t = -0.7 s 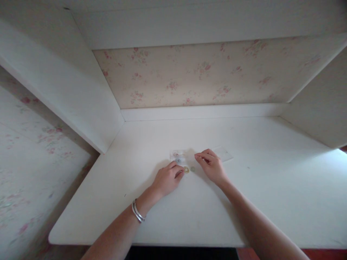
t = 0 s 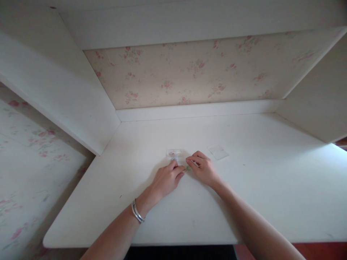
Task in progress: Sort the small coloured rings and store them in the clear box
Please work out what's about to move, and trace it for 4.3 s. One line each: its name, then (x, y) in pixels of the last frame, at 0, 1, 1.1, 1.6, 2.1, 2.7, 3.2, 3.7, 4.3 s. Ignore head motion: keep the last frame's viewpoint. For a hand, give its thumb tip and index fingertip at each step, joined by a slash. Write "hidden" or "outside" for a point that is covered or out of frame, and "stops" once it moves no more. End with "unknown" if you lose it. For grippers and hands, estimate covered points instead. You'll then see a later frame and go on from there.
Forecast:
left hand: (183, 174)/(185, 170) (178, 167)/(178, 167) (178, 162)/(178, 163) (179, 150)/(178, 152) (177, 166)/(178, 168) (181, 172)/(183, 171) (180, 170)/(181, 172) (176, 156)/(177, 157) (173, 154)/(175, 156)
right hand: (189, 160)/(185, 161) (188, 161)/(184, 162) (188, 161)/(184, 162) (187, 166)/(185, 167) (184, 170)/(182, 172) (186, 155)/(184, 157) (184, 152)/(182, 153) (184, 172)/(182, 173) (184, 171)/(184, 175)

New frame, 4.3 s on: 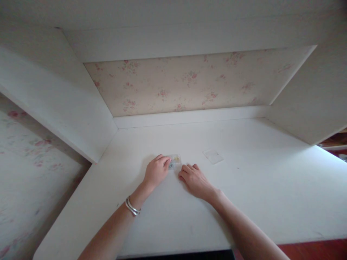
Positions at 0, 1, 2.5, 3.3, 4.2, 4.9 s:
small green ring: (184, 173) (184, 173) hidden hidden (178, 165) (183, 170)
left hand: (169, 160)/(172, 161) (174, 172)/(177, 174) (172, 164)/(174, 163) (184, 179)/(184, 181) (166, 161)/(167, 160) (174, 168)/(174, 161)
right hand: (181, 177)/(181, 180) (190, 161)/(188, 163) (188, 174)/(187, 178) (188, 162)/(185, 162) (200, 158)/(200, 154) (204, 152)/(202, 149)

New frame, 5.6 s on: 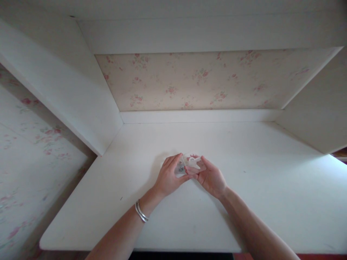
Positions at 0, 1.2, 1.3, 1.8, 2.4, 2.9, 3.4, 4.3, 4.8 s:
clear plastic lid: (194, 164) (186, 164) (186, 164) (186, 164) (186, 165) (186, 165) (186, 165) (184, 166) (186, 168)
left hand: (191, 177)/(183, 155) (182, 174)/(177, 156) (182, 174)/(178, 156) (182, 174)/(180, 157) (183, 178)/(181, 158) (181, 175)/(181, 158) (181, 177)/(180, 157) stops
right hand: (201, 157)/(191, 157) (195, 164)/(192, 160) (195, 165)/(192, 160) (194, 165)/(192, 160) (195, 165)/(192, 162) (194, 167)/(190, 161) (188, 176)/(188, 160) (184, 178)/(185, 160) (195, 179)/(186, 165)

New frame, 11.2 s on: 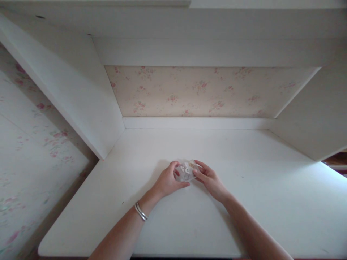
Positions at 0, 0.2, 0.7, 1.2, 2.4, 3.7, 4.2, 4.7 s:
clear plastic box: (185, 172) (188, 174) (189, 170) (185, 179) (191, 174) (233, 157) stops
clear plastic lid: (187, 170) (189, 172) (189, 168) (186, 177) (191, 173) (233, 156) stops
left hand: (190, 186)/(180, 165) (186, 174)/(185, 168) (183, 167)/(185, 169) (182, 166)/(182, 174) (188, 175)/(186, 181) (182, 168)/(186, 174) (182, 170)/(184, 173) (177, 172)/(180, 167)
right hand: (196, 170)/(194, 161) (197, 171)/(193, 164) (192, 177)/(187, 167) (190, 186)/(186, 169) (199, 165)/(194, 168) (242, 159)/(246, 160) (202, 163)/(201, 163) (182, 175)/(178, 168)

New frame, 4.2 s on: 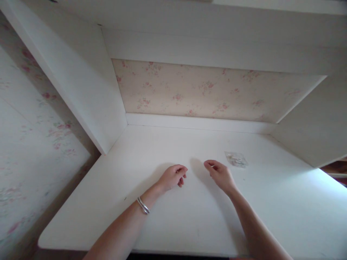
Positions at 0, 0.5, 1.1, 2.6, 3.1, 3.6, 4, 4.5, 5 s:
left hand: (186, 168)/(187, 172) (181, 171)/(183, 166) stops
right hand: (206, 163)/(204, 163) (185, 174)/(181, 166) (186, 175)/(182, 167) unknown

